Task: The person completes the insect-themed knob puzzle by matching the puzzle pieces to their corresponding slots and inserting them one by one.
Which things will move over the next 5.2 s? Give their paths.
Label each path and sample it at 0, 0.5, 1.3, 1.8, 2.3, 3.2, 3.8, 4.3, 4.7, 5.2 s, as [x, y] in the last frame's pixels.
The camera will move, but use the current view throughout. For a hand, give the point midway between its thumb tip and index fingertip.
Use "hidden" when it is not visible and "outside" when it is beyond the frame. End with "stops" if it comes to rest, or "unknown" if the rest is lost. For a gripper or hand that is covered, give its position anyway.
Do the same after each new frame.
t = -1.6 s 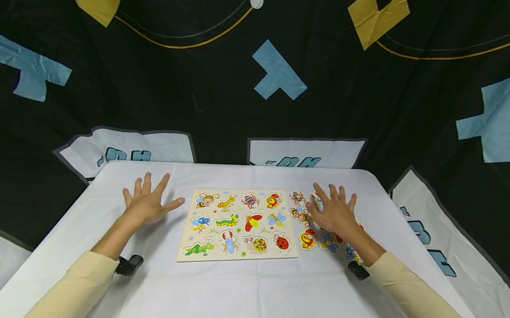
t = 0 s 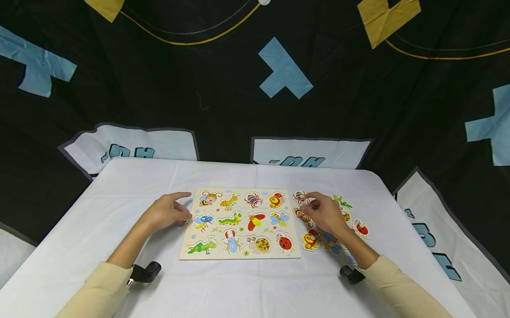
bee puzzle piece: [303, 215] [303, 215] [303, 215] [302, 214] [302, 214] [302, 214] [302, 213] [300, 210] [295, 206] [284, 202]
left hand: [185, 206] [185, 214] stops
right hand: [297, 201] [298, 206] [296, 211] [296, 213] [297, 213] [296, 212] [297, 211] [294, 207] [288, 202] [277, 200]

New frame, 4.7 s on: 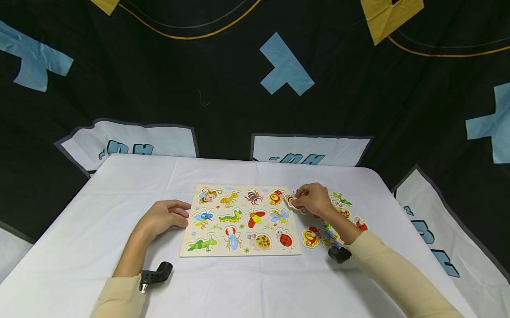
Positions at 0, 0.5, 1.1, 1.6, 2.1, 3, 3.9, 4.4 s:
bee puzzle piece: [296, 203] [284, 200] [270, 197] [253, 195] [237, 194] [214, 195] [207, 195] [207, 195]
right hand: [288, 200] [278, 198] [263, 193] [248, 192] [231, 192] [210, 192] [203, 194] [202, 194]

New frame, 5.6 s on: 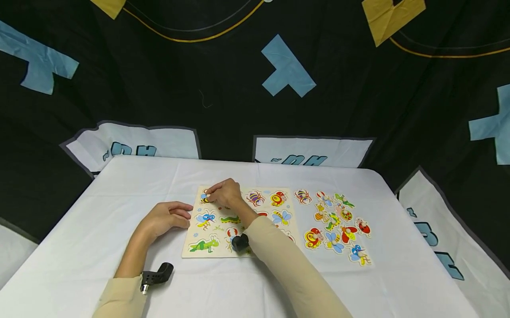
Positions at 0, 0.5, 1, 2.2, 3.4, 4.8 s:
right hand: [203, 195] [204, 195] [218, 193] [264, 183] [310, 200] [312, 211]

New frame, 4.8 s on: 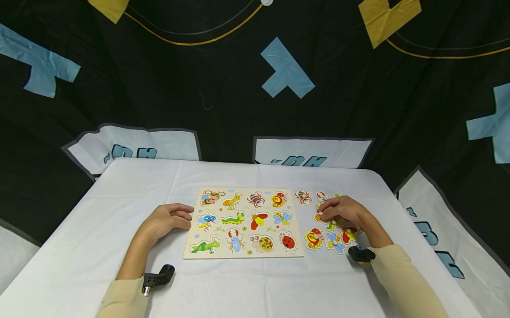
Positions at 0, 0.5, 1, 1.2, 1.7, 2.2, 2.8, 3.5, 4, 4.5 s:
yellow-orange ant puzzle piece: [320, 214] [320, 213] [320, 213] [319, 212] [311, 208] [295, 206] [274, 207] [251, 206] [240, 201] [233, 202]
right hand: [312, 212] [311, 212] [311, 211] [311, 210] [302, 205] [288, 204] [267, 203] [245, 202] [235, 198] [228, 197]

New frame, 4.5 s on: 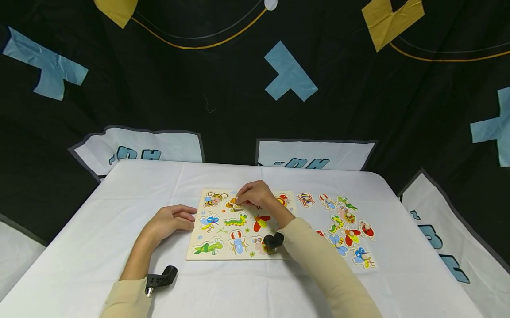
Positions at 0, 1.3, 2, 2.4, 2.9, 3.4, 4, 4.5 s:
right hand: [231, 198] [227, 202] [227, 202] [227, 202] [228, 200] [245, 192] [275, 187] [294, 188]

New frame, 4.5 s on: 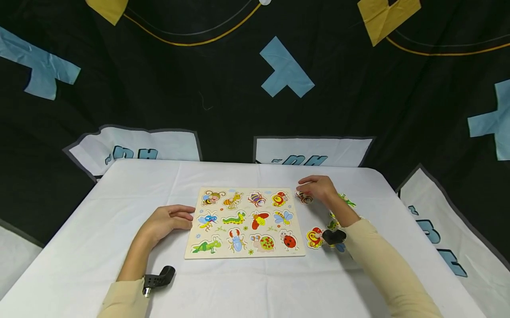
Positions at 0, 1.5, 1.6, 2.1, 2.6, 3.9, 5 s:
striped spider puzzle piece: [304, 196] [303, 197] [303, 197] [303, 197] [303, 196] [293, 193] [269, 196]
right hand: [292, 185] [297, 194] [297, 194] [298, 194] [298, 194] [286, 190] [262, 193]

